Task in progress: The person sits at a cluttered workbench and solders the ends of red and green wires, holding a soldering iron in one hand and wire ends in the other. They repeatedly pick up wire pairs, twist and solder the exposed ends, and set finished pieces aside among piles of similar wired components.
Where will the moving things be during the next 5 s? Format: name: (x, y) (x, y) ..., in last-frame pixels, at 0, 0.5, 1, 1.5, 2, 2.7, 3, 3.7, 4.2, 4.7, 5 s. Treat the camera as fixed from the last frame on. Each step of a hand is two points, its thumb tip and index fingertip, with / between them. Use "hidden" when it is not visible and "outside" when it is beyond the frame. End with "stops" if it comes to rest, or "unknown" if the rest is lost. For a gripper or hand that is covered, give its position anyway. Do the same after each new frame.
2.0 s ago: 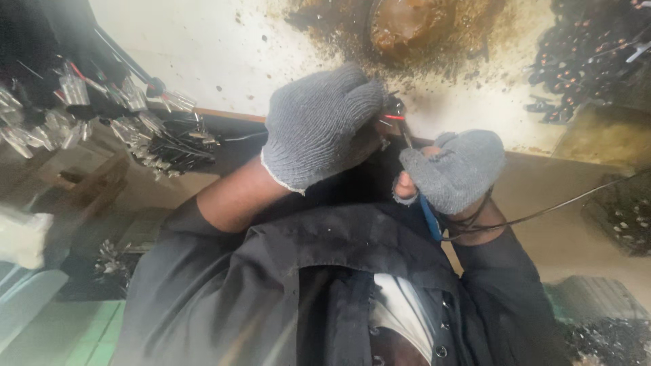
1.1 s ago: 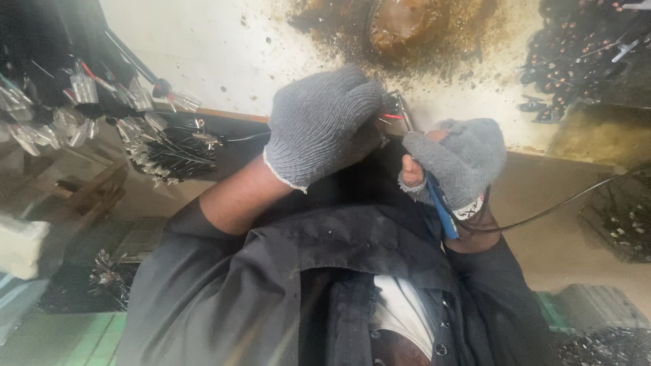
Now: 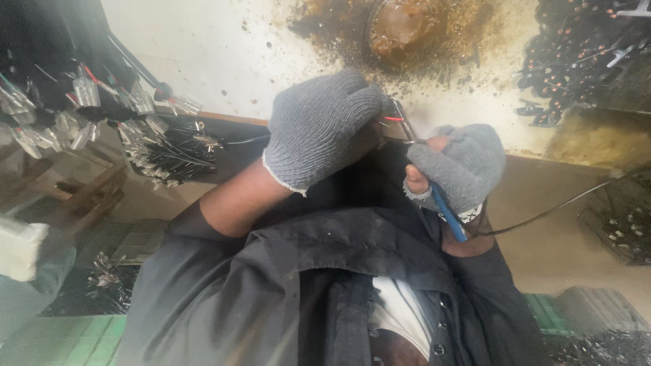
blue-handled soldering iron: (431, 180) (425, 183) (480, 167) (474, 152) (468, 151) (475, 155) (476, 169) (491, 139) (488, 147) (483, 169) (431, 151)
red and green wire pair: (389, 119) (391, 118) (384, 108) (371, 137) (396, 141) (391, 147) (384, 158) (340, 63) (340, 82) (382, 178) (379, 129)
small black contact disc: (390, 107) (392, 104) (396, 104) (398, 105) (390, 96) (389, 92) (370, 98) hidden hidden (405, 140) (387, 123)
left hand: (372, 118)/(374, 111) (373, 122)/(377, 108) (371, 135)/(371, 106) (353, 148)/(363, 142) (384, 146)/(380, 140) (379, 155)/(375, 147) (389, 156)/(372, 152) (366, 59)/(348, 58) (366, 91)/(349, 97) (396, 201)/(390, 188) (377, 142)/(361, 137)
right hand: (402, 157)/(413, 152) (396, 152)/(421, 150) (452, 158)/(454, 158) (397, 147)/(413, 140) (401, 147)/(415, 141) (407, 151)/(419, 146) (396, 157)/(407, 152) (422, 111)/(431, 114) (419, 117)/(431, 116) (408, 152)/(424, 132) (398, 137)/(387, 120)

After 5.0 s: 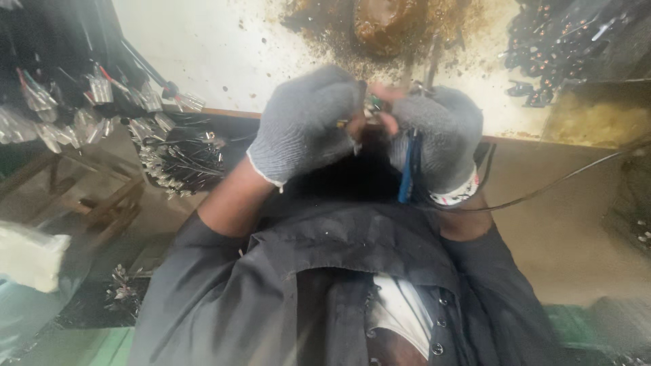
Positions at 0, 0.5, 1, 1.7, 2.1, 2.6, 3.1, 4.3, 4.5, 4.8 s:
blue-handled soldering iron: (418, 127) (427, 120) (423, 116) (422, 115) (418, 165) (407, 171) (410, 167) (435, 142) (468, 115) (454, 106)
red and green wire pair: (367, 110) (367, 91) (365, 96) (364, 101) (365, 98) stops
small black contact disc: (374, 104) (377, 90) (372, 90) stops
left hand: (367, 124)/(350, 118) (362, 108)/(356, 95) (364, 101)/(358, 93) (362, 100)/(355, 97) (361, 101)/(357, 90) (364, 107)/(360, 84) (361, 100)/(356, 86) (360, 94)/(356, 88) stops
right hand: (384, 114)/(375, 102) (395, 109)/(391, 86) (392, 105)/(393, 87) (385, 114)/(380, 82) (395, 154)/(402, 141) (387, 164)/(398, 154) (392, 154)/(394, 142) (401, 121)/(413, 121) (412, 102)/(420, 98) (397, 106)/(399, 104)

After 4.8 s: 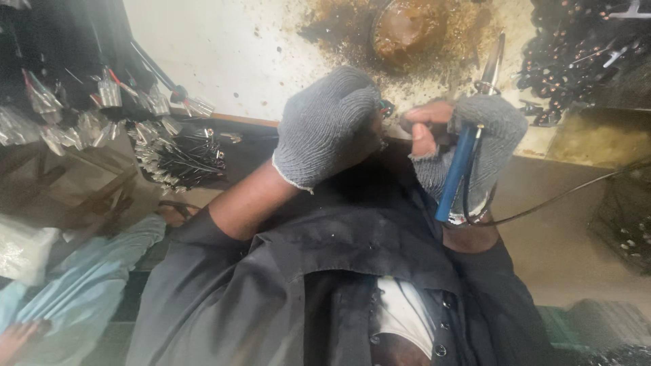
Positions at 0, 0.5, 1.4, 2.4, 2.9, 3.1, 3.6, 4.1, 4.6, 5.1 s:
blue-handled soldering iron: (471, 129) (441, 130) hidden (535, 122) (482, 122) (476, 122) (473, 139) (477, 143) (463, 123) (446, 120)
small black contact disc: hidden hidden hidden hidden hidden hidden hidden (447, 137) (416, 119) (391, 104)
left hand: (372, 109)/(371, 104) (381, 122)/(377, 106) outside (391, 145)/(396, 110) (385, 140)/(401, 113) (384, 138)/(397, 119) (389, 145)/(377, 127) (365, 113)/(376, 109) (377, 134)/(395, 104) (305, 82)/(317, 70)
right hand: (413, 125)/(415, 123) (394, 118)/(397, 108) (390, 165)/(386, 153) (444, 99)/(525, 94) (408, 128)/(411, 121) (403, 137)/(405, 129) (414, 148)/(439, 124) (420, 127)/(435, 113) (401, 118)/(417, 113) (382, 111)/(407, 104)

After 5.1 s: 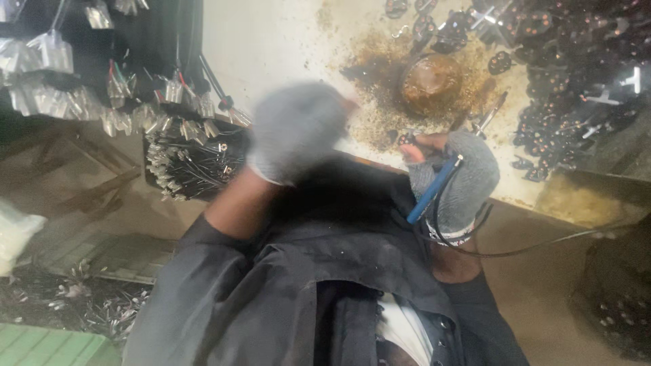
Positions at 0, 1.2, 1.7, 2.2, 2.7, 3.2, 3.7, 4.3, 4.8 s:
blue-handled soldering iron: (455, 159) (511, 197) (481, 190) (470, 197) (477, 188) (475, 186) (478, 168) (452, 161) (480, 181)
red and green wire pair: hidden (397, 186) (410, 190) (397, 193) (397, 180) (398, 178) (383, 113) (393, 102) (402, 143)
left hand: (344, 109)/(357, 100) (338, 213)/(342, 197) (401, 191)/(400, 183) (394, 202)/(387, 189) (395, 183)/(387, 178) (399, 183)/(386, 172) (389, 125)/(373, 121) (398, 109)/(380, 103) (396, 147)/(390, 137)
right hand: (402, 144)/(423, 141) (435, 187)/(441, 178) (411, 191)/(424, 187) (403, 196)/(410, 192) (408, 184)/(418, 179) (415, 182)/(421, 175) (428, 152)/(455, 150) (404, 141)/(427, 141) (452, 188)/(446, 161)

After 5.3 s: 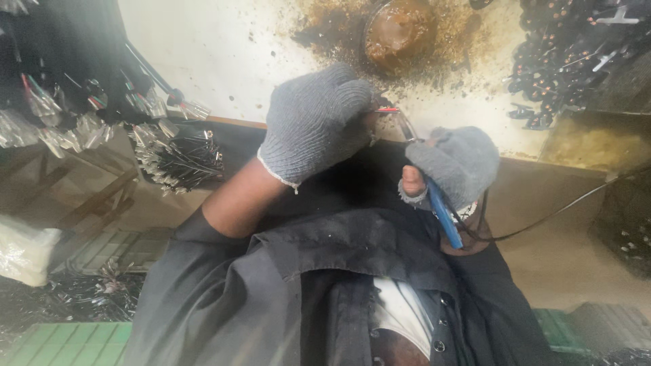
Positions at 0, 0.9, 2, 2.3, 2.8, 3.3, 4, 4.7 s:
blue-handled soldering iron: (429, 181) (415, 181) (409, 180) (428, 175) (449, 123) (462, 126) (464, 146) (481, 136)
red and green wire pair: (384, 110) (382, 110) (381, 111) (382, 111) (382, 111) (385, 123) (382, 144) (347, 24)
left hand: (367, 111)/(365, 107) (368, 121)/(365, 104) (368, 116)/(366, 103) (367, 117)/(363, 103) (372, 121)/(365, 105) (375, 138)/(365, 114) (378, 153)/(371, 137) (343, 31)/(338, 45)
right hand: (402, 167)/(412, 155) (395, 169)/(402, 151) (393, 166)/(401, 150) (407, 159)/(416, 150) (393, 119)/(408, 103) (390, 125)/(396, 117) (395, 138)/(398, 129) (410, 113)/(420, 108)

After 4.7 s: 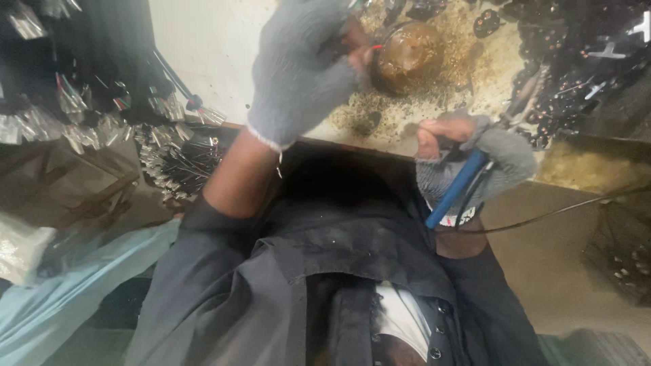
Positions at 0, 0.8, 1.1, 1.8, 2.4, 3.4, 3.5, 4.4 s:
blue-handled soldering iron: (482, 153) (485, 155) (483, 156) (457, 163) (434, 152) (425, 190) (416, 195) (406, 200)
red and green wire pair: (364, 45) (358, 40) (338, 100) (384, 191) (383, 131) stops
left hand: (360, 51)/(356, 63) (381, 48)/(370, 55) (340, 147)/(336, 139) (380, 197)/(367, 184) (384, 138)/(373, 130) (376, 139)/(378, 126) (373, 146)/(380, 124) (380, 142)/(377, 126)
right hand: (417, 128)/(426, 124) (422, 134)/(425, 134) (418, 134)/(430, 129) (397, 156)/(406, 146) (396, 138)/(404, 123) (402, 182)/(412, 177) (400, 180)/(408, 180) (389, 189)/(400, 184)

